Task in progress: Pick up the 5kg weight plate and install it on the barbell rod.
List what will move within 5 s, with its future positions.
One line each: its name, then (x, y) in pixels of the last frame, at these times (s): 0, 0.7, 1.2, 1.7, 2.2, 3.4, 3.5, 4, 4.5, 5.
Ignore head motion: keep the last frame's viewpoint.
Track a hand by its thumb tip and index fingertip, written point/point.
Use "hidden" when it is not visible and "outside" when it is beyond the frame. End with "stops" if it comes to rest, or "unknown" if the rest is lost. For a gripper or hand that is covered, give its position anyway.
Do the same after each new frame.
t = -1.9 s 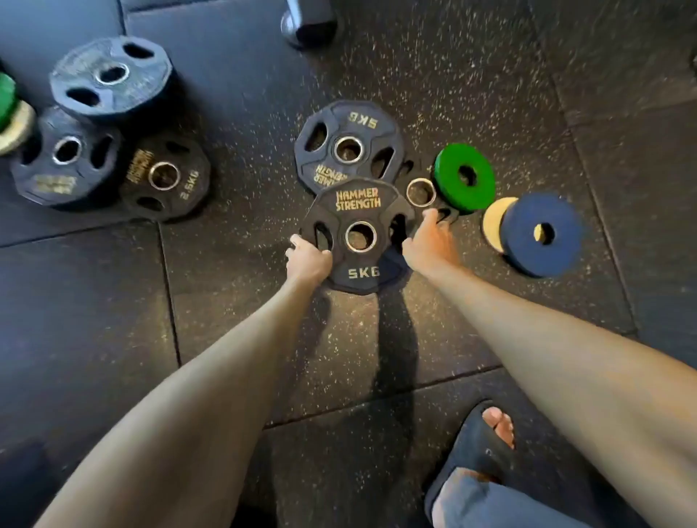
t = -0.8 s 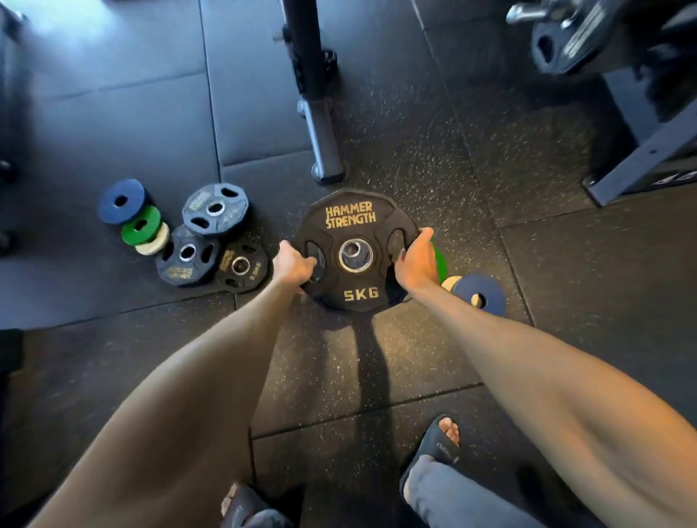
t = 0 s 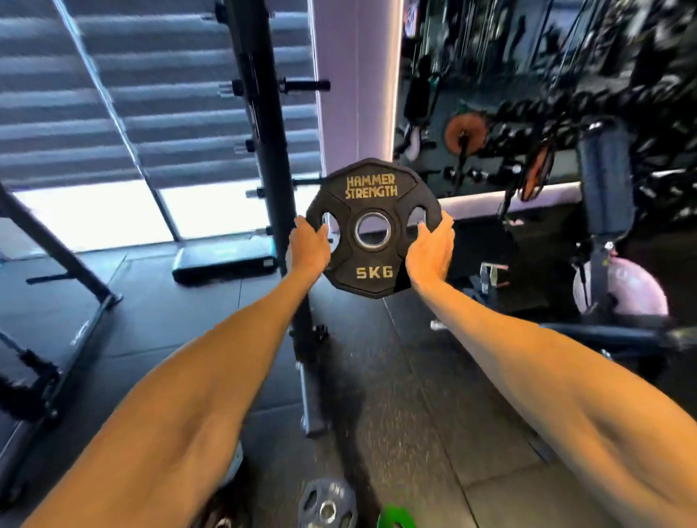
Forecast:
black 5kg weight plate: (372, 229) (395, 118) (373, 107) (352, 86) (342, 81) (339, 82) (339, 81) (331, 80) (314, 80) (303, 80)
left hand: (323, 221)/(307, 223) (364, 108)/(354, 109) (349, 100)/(342, 103) (331, 81)/(324, 84) (322, 79)/(313, 80) (333, 74)/(328, 62) (332, 74)/(327, 63) (323, 70)/(318, 62) (304, 69)/(298, 61) (294, 67)/(287, 60)
right hand: (426, 220)/(438, 210) (428, 112)/(436, 111) (398, 102)/(402, 101) (371, 87)/(374, 85) (351, 84)/(352, 80) (327, 89)/(325, 99) (330, 83)/(322, 94) (322, 72)/(308, 90) (303, 77)/(302, 92) (293, 79)/(291, 97)

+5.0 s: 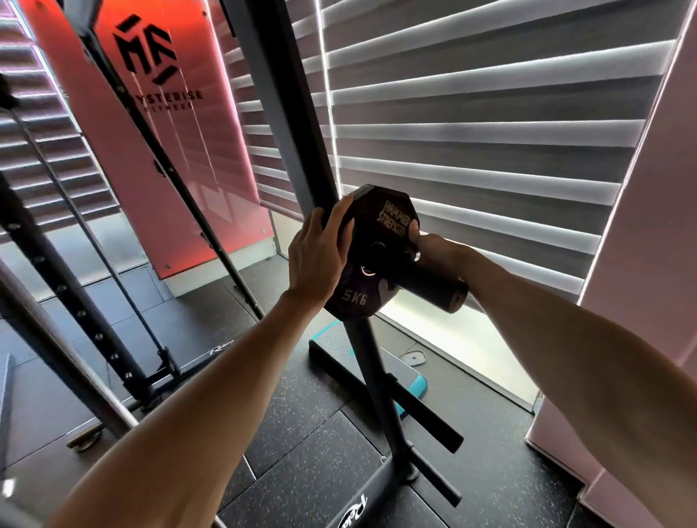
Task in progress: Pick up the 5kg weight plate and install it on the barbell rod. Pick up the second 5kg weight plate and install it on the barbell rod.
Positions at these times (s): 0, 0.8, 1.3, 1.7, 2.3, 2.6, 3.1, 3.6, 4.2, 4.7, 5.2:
left hand: (348, 219)/(343, 195) (72, 259)/(80, 263) unknown
right hand: (411, 222)/(406, 254) (113, 247)/(126, 251) outside unknown

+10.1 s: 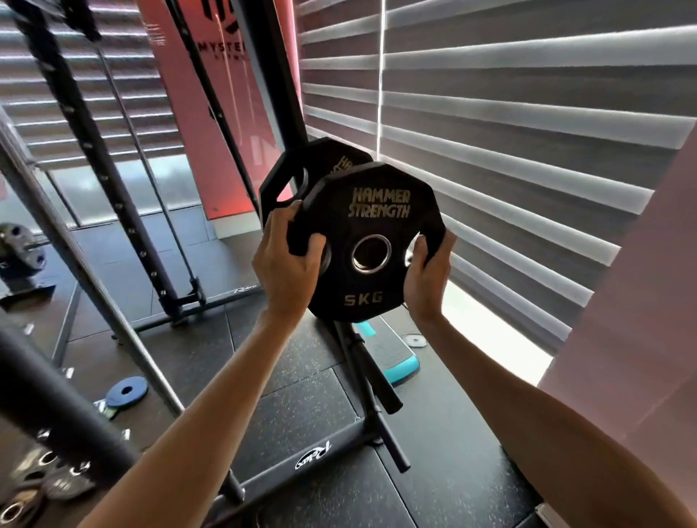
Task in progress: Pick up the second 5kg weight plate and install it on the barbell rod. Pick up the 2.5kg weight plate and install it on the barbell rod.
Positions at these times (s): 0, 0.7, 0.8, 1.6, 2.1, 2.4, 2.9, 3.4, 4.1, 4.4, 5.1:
black 5kg weight plate: (370, 249) (341, 218) (340, 217) (324, 215) stops
left hand: (311, 232)/(301, 211) (288, 212)/(275, 199) (287, 210)/(274, 199) outside outside outside outside outside outside outside outside
right hand: (423, 239)/(433, 227) (379, 212)/(391, 204) (376, 217)/(388, 204) (70, 264)/(48, 270) outside outside outside outside outside outside outside

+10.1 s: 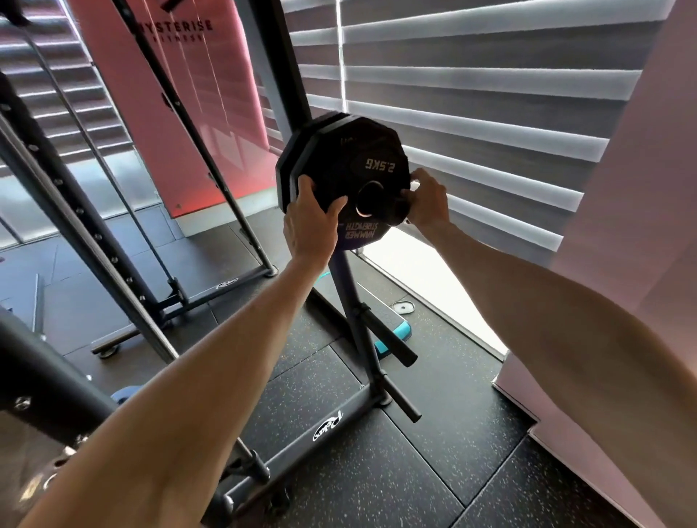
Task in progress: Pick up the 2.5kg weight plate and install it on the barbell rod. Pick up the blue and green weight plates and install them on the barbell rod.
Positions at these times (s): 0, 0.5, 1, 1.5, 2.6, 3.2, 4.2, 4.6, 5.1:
left hand: (341, 194)/(313, 191) (266, 365)/(261, 367) outside outside outside outside outside outside outside
right hand: (402, 194)/(404, 187) (316, 347)/(318, 356) outside outside outside outside outside outside outside

